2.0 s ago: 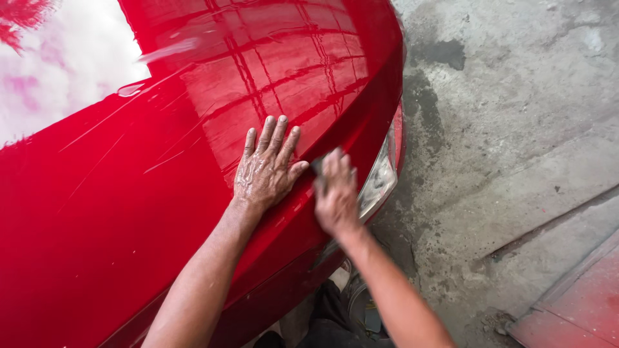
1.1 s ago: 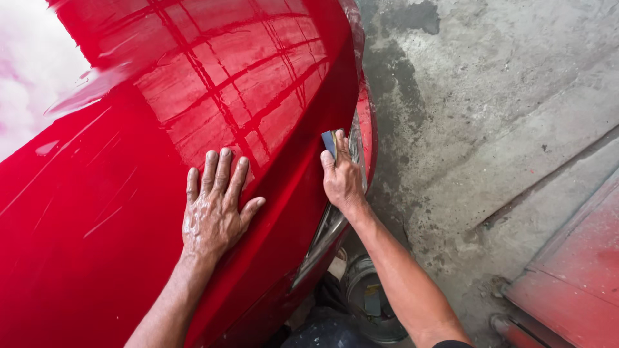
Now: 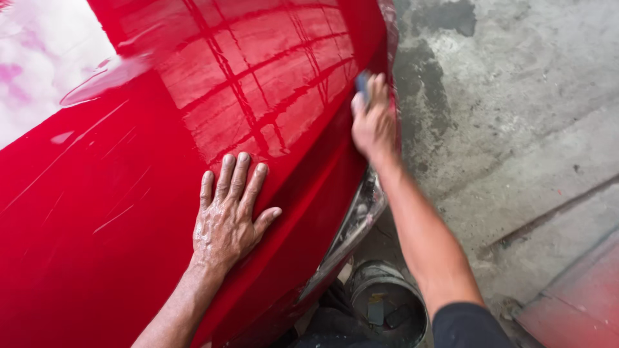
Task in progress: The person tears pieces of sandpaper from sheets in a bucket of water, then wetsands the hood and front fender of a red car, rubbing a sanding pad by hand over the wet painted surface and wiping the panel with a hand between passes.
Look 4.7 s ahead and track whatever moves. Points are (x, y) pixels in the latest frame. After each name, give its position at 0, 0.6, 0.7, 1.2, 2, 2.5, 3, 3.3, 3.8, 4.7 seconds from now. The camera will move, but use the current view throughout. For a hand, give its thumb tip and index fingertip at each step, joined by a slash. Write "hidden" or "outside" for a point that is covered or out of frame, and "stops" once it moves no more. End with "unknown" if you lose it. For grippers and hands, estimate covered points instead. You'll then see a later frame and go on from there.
dark gray sanding pad wrapped in sandpaper: (366, 88) (377, 52) (360, 89) (351, 153) (332, 190) (319, 239) (286, 267) (295, 233) (294, 230) (334, 219)
left hand: (279, 211)/(261, 165) (279, 209)/(260, 164) (280, 210)/(260, 164) (280, 209)/(262, 163) (287, 194)/(268, 151) (255, 239)/(252, 195) (253, 233)/(254, 196) (252, 232)/(254, 197) (252, 233)/(253, 197) (260, 246)/(251, 201)
right hand: (358, 97)/(379, 78) (369, 67)/(383, 56) (351, 109)/(373, 88) (340, 166)/(360, 144) (324, 209)/(341, 186) (300, 256)/(323, 234) (274, 284)/(295, 257) (291, 249)/(309, 223) (287, 245)/(303, 219) (324, 233)/(341, 214)

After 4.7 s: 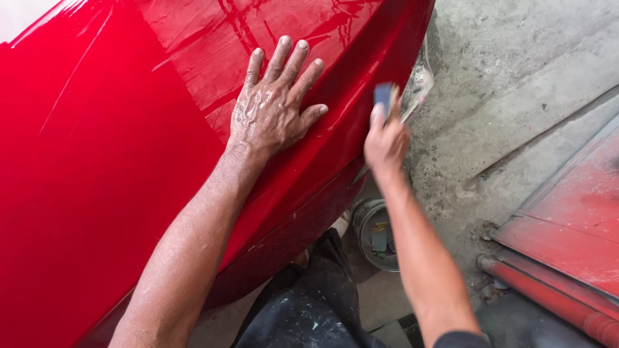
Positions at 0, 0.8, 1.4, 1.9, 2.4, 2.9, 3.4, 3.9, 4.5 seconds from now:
dark gray sanding pad wrapped in sandpaper: (385, 100) (362, 147) outside outside (8, 208) (173, 39) (74, 77) outside (19, 51)
left hand: (327, 110)/(319, 59) (325, 111)/(319, 58) (310, 87)/(281, 40) (9, 205)/outside outside outside outside (6, 344)/outside (11, 347)/(4, 327)
right hand: (378, 111)/(388, 99) (357, 151)/(374, 126) (390, 5)/outside (274, 6)/outside (31, 231)/(2, 199) (171, 69)/(143, 42) (106, 98)/(83, 76) outside (44, 77)/(10, 54)

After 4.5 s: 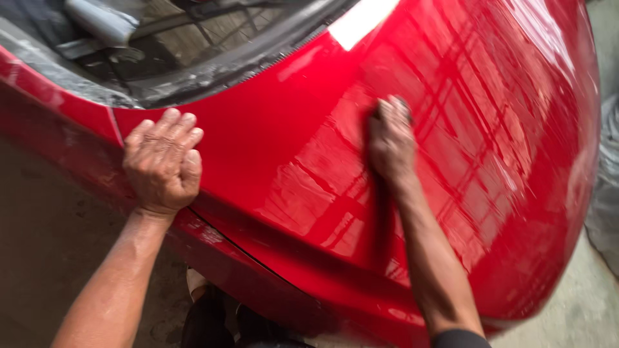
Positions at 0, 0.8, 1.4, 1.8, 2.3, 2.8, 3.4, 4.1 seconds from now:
dark gray sanding pad wrapped in sandpaper: (392, 113) (361, 66) (368, 92) (473, 214) (272, 121) (223, 149) (171, 127) (269, 213)
left hand: (190, 148)/(198, 132) (192, 149)/(200, 132) (192, 150)/(200, 136) (193, 146)/(201, 133) (158, 147)/(133, 117) (151, 164)/(126, 137) (153, 165)/(130, 138) (159, 157)/(139, 131)
right hand: (378, 124)/(387, 106) (354, 84)/(359, 67) (354, 110)/(357, 91) (446, 211)/(462, 189) (273, 157)/(265, 126) (224, 171)/(210, 145) (184, 158)/(164, 128) (272, 225)/(250, 206)

